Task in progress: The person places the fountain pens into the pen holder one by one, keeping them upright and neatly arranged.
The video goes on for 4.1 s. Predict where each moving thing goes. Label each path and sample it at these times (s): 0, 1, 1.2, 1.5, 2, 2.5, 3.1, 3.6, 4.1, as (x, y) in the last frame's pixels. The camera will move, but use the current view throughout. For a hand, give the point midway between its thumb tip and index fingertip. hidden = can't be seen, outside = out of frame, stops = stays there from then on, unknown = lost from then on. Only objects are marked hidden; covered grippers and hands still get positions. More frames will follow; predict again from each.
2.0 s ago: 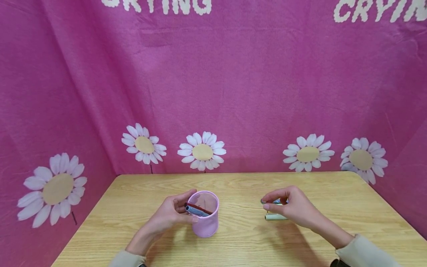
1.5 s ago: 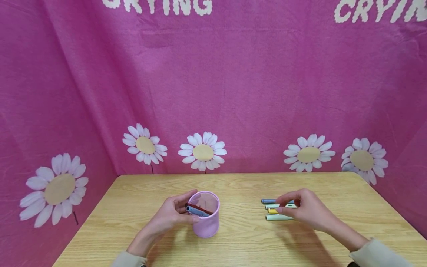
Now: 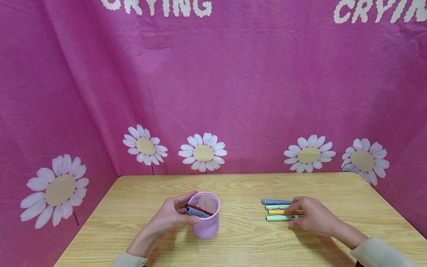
light green fountain pen: (286, 218) (286, 225) (284, 228) (284, 229) (282, 231) (282, 231) (280, 231) (280, 232) (275, 226)
right hand: (284, 217) (282, 224) (280, 226) (281, 227) (277, 228) (276, 229) (275, 230) (274, 230) (272, 225)

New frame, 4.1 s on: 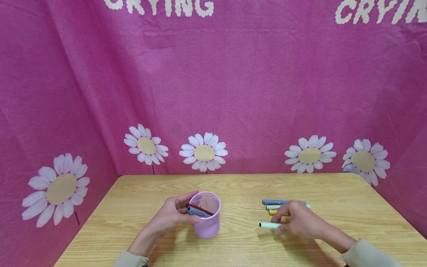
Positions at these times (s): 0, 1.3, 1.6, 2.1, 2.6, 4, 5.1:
light green fountain pen: (277, 225) (259, 212) (255, 210) (247, 206) (238, 198) (213, 185) (212, 194)
right hand: (273, 226) (256, 207) (252, 205) (244, 200) (236, 193) (214, 179) (213, 188)

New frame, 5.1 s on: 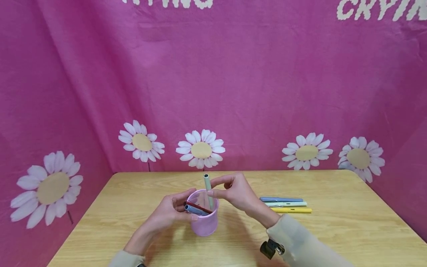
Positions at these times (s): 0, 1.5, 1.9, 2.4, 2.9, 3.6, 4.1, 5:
light green fountain pen: (209, 192) (204, 203) (209, 212) stops
right hand: (210, 187) (208, 197) (215, 194) (239, 193) (257, 196) (276, 204) (283, 209) (283, 211)

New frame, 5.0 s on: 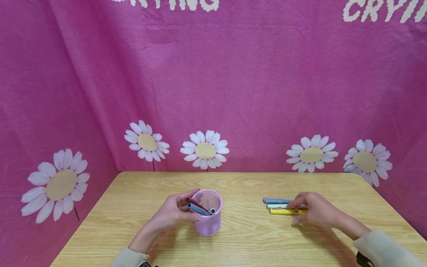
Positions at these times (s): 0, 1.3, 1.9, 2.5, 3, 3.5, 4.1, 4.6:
yellow fountain pen: (292, 212) (288, 221) (288, 227) (287, 233) (285, 232) (286, 235) (284, 232) (280, 228)
right hand: (287, 213) (283, 217) (281, 224) (279, 227) (277, 229) (277, 230) (276, 228) (271, 222)

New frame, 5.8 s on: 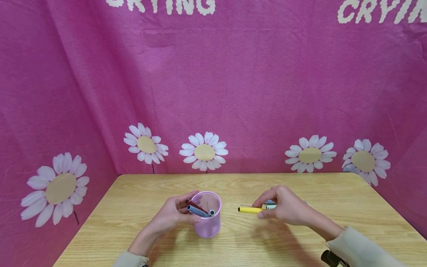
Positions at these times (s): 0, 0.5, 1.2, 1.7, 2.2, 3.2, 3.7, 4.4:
yellow fountain pen: (257, 211) (250, 205) (240, 198) (235, 195) (229, 193) (218, 182) (212, 183) (208, 189)
right hand: (255, 208) (248, 202) (239, 197) (234, 193) (228, 189) (218, 178) (213, 180) (210, 184)

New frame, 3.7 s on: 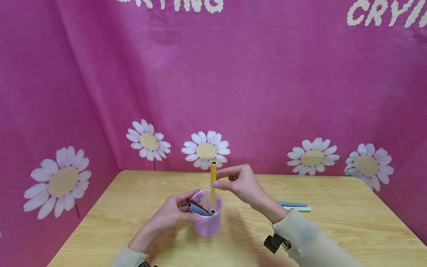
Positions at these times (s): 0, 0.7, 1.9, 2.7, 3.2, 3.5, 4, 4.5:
yellow fountain pen: (213, 182) (210, 188) (207, 195) (205, 207) stops
right hand: (215, 179) (211, 183) (209, 191) (215, 190) (239, 193) (252, 196) (270, 203) (283, 208)

